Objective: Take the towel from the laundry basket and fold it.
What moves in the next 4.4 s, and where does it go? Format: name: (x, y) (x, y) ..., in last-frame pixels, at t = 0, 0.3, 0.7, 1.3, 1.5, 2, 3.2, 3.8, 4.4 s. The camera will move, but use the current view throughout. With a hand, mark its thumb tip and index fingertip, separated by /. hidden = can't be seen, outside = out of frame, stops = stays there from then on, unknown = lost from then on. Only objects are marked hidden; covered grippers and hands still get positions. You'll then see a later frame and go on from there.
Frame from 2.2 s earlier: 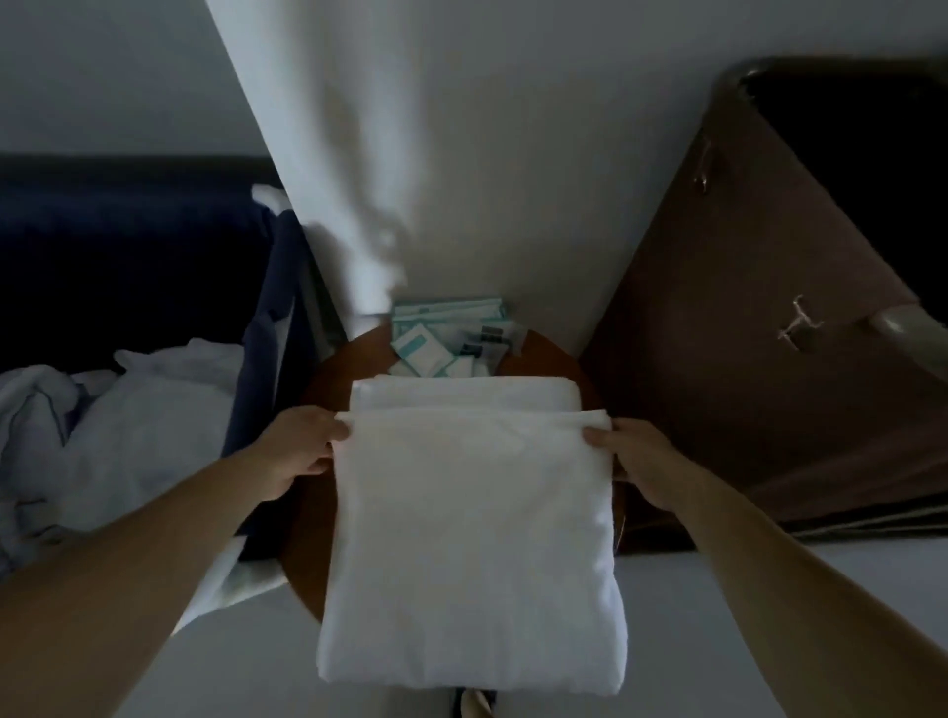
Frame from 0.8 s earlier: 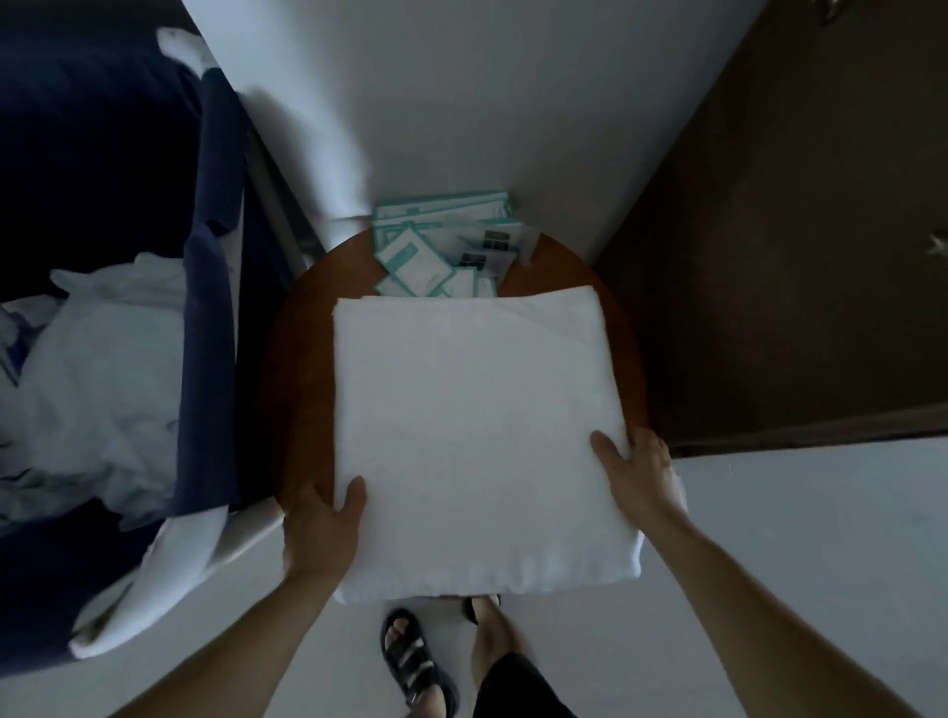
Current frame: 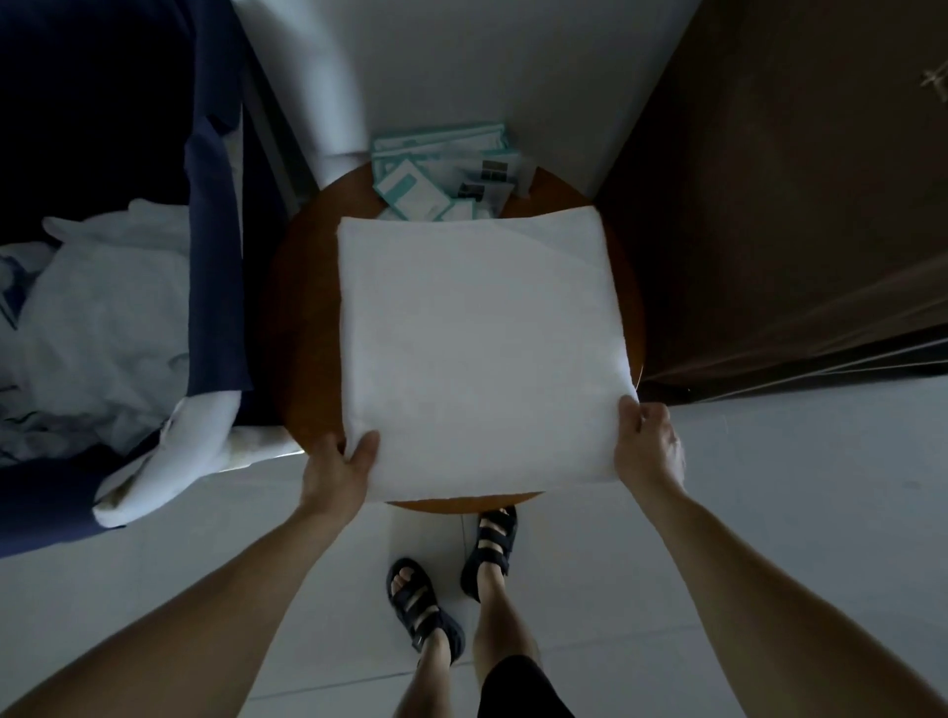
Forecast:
white towel: (483, 355) (485, 355) (487, 354) (494, 319) (492, 249) (484, 350) (486, 352) (459, 287) (459, 287)
left hand: (372, 432)/(354, 448) (382, 409)/(371, 414) (393, 391)/(389, 393) (389, 314)/(384, 291) (368, 279)/(359, 253) (376, 374)/(365, 373) (372, 403)/(351, 399) (426, 398)/(393, 342) (433, 383)/(407, 334)
right hand: (632, 396)/(633, 415) (610, 376)/(622, 401) (580, 349)/(583, 367) (612, 278)/(621, 251) (630, 231)/(641, 207) (568, 374)/(594, 362) (590, 389)/(614, 389) (539, 407)/(564, 348) (517, 390)/(539, 336)

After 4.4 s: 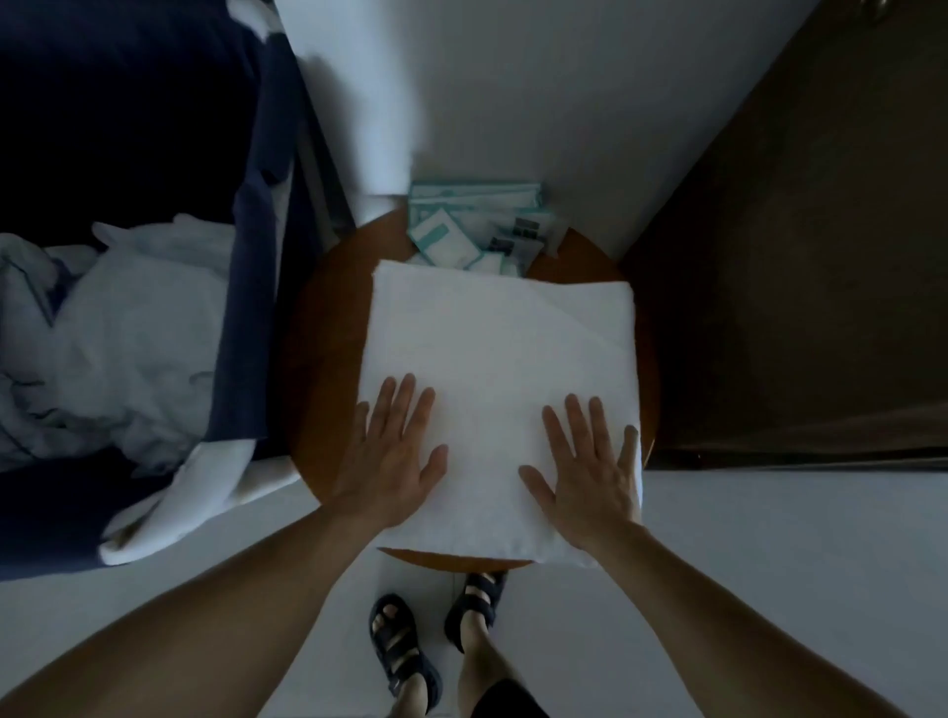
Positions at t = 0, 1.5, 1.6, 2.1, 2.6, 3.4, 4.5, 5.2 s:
white towel: (145, 338) (207, 317) (199, 313) outside hidden hidden (786, 307) (640, 363)
left hand: (443, 443)/(424, 387) (73, 291)/(83, 280) (62, 286)/(81, 270) outside unknown
right hand: (526, 460)/(553, 405) (190, 358)/(210, 321) (171, 356)/(194, 323) outside unknown

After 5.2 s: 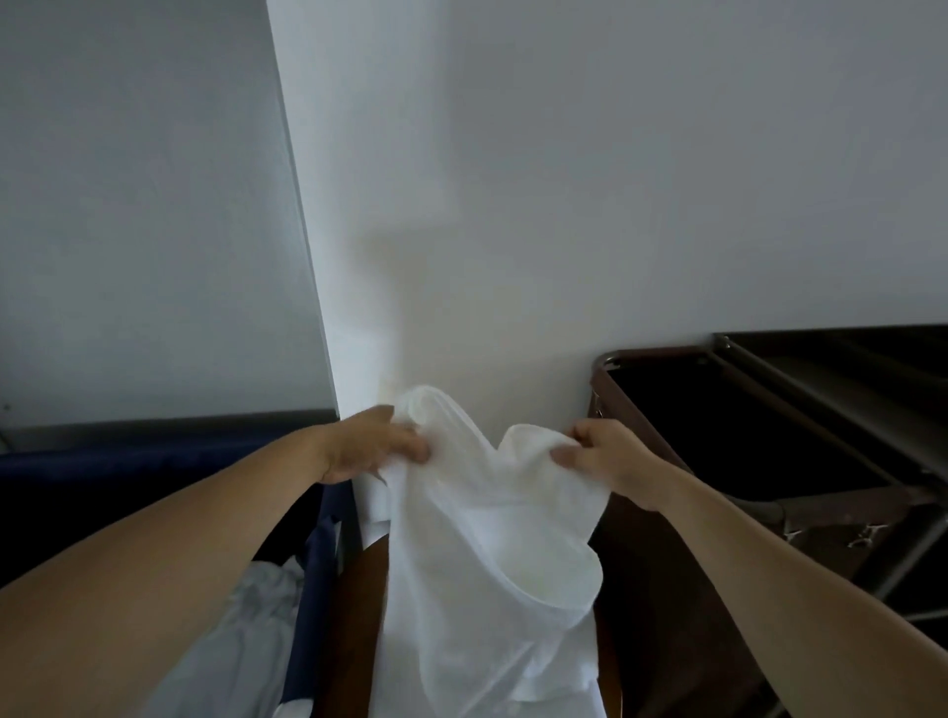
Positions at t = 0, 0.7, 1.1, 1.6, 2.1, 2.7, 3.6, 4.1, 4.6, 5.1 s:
white towel: (493, 548) (512, 555) (518, 544) (512, 532) (508, 532) (497, 483) (560, 443) (549, 442) (544, 439) (535, 439)
left hand: (427, 467)/(436, 449) (499, 424)/(508, 433) (494, 396)/(512, 413) (502, 363)/(517, 378) (508, 391)/(507, 394) (507, 371)/(482, 368) (442, 456)/(464, 402) (519, 348)/(509, 303) (485, 397)/(468, 427) (438, 435)/(439, 451)
right hand: (551, 454)/(559, 461) (543, 417)/(551, 423) (545, 378)/(546, 388) (505, 363)/(518, 372) (506, 373)/(512, 373) (495, 257)/(497, 263) (587, 182)/(590, 183) (544, 189)/(545, 187) (544, 186)/(545, 184) (576, 167)/(579, 170)

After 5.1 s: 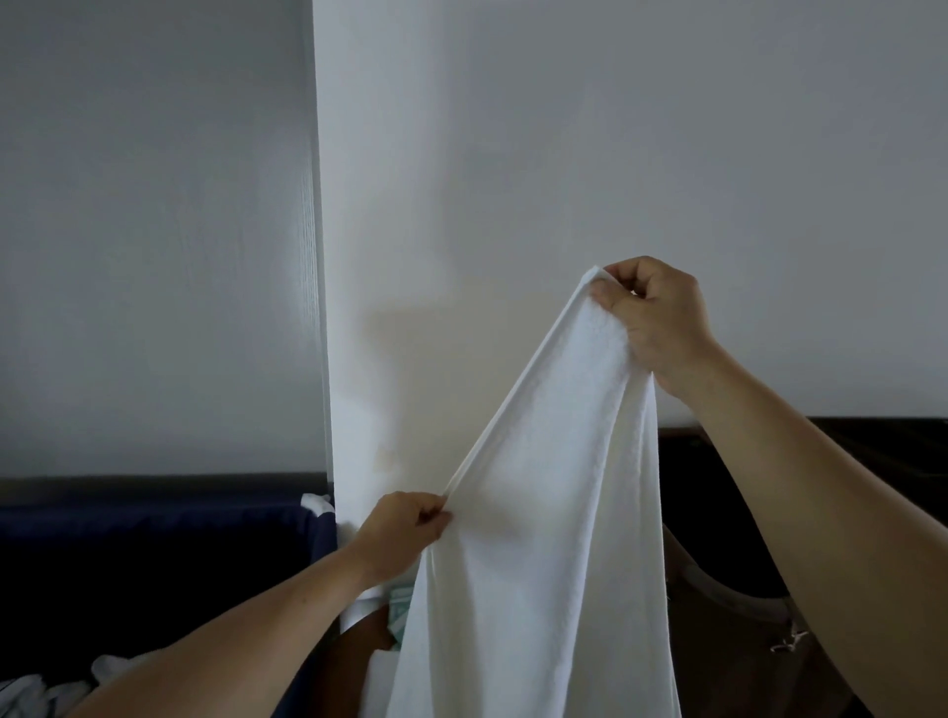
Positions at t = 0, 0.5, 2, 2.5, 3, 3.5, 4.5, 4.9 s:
white towel: (548, 526) (553, 532) (577, 560) (564, 557) (562, 559) (566, 557) (534, 575) (546, 533)
left hand: (446, 514)/(444, 530) (422, 531)/(414, 523) (522, 517)/(502, 535) (452, 580)/(442, 606) (418, 558)/(410, 588) (421, 565)/(417, 571) (490, 445)/(483, 447) (397, 486)/(397, 472)
right hand: (593, 277)/(597, 281) (624, 284)/(626, 288) (584, 319)/(588, 322) (607, 300)/(610, 304) (651, 296)/(649, 302) (660, 299)/(658, 308) (542, 395)/(553, 408) (584, 336)/(592, 349)

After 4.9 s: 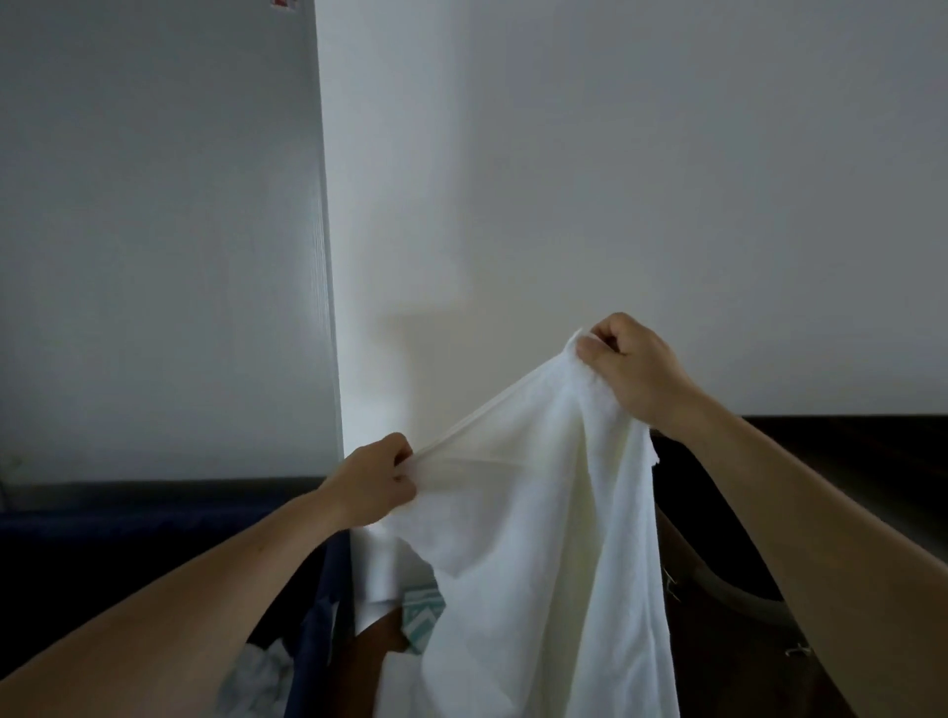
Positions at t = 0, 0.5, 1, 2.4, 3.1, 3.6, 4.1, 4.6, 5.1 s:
white towel: (548, 533) (547, 536) (516, 525) (522, 574) (516, 511) (495, 469) (497, 478) (490, 478) (468, 486)
left hand: (402, 488)/(402, 474) (388, 463)/(395, 461) (337, 381)/(342, 385) (507, 401)/(525, 410) (516, 345)/(542, 326) (449, 269)/(466, 240) (446, 275)/(464, 250) (426, 273)/(441, 246) (414, 280)/(428, 253)
right hand: (582, 337)/(591, 350) (632, 340)/(645, 366) (623, 338)/(627, 354) (539, 405)/(513, 401) (564, 459)/(520, 407) (583, 445)/(577, 365) (597, 475)/(609, 445) (619, 493)/(628, 458) (585, 535)/(578, 514)

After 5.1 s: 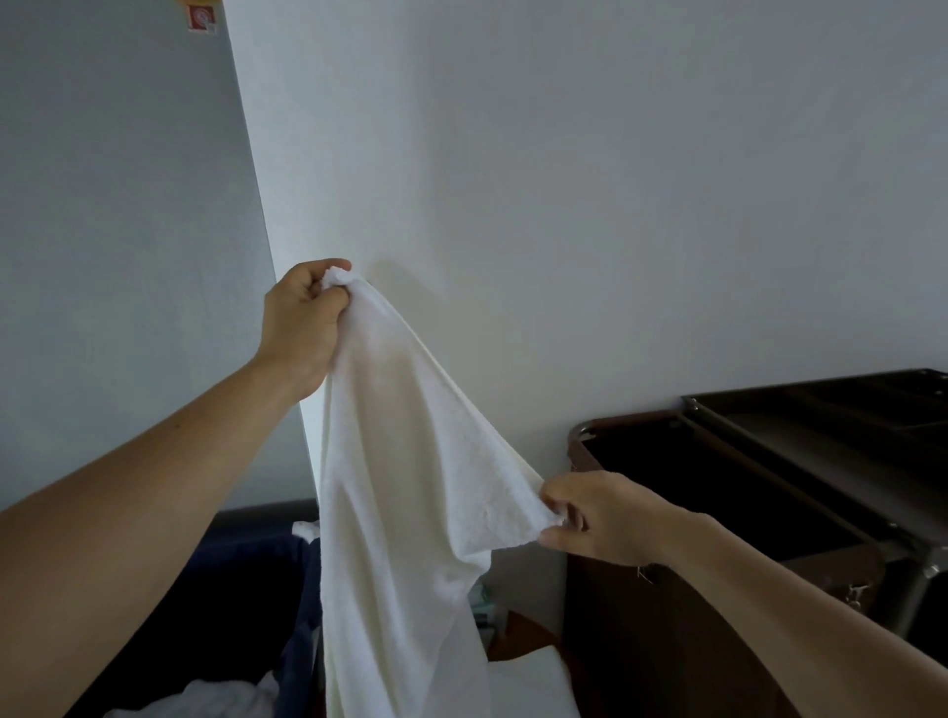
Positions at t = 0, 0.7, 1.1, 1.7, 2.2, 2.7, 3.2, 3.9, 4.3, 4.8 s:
white towel: (415, 496) (415, 508) (400, 425) (422, 445) (434, 479) (427, 484) (449, 503) (458, 424) (454, 665) outside
left hand: (341, 295)/(352, 267) (296, 321)/(308, 309) (197, 206)/(197, 206) (238, 237)/(243, 256) (249, 265)/(240, 294) (242, 286)/(239, 309) (283, 295)/(281, 313) (270, 295)/(265, 307) (217, 549)/(217, 561) outside
right hand: (538, 531)/(532, 510) (573, 426)/(589, 433) (540, 237)/(558, 184) (586, 252)/(580, 263) (574, 255)/(577, 280) (567, 259)/(569, 282) (572, 275)/(574, 291) (579, 267)/(584, 289) (617, 494)/(617, 511) outside

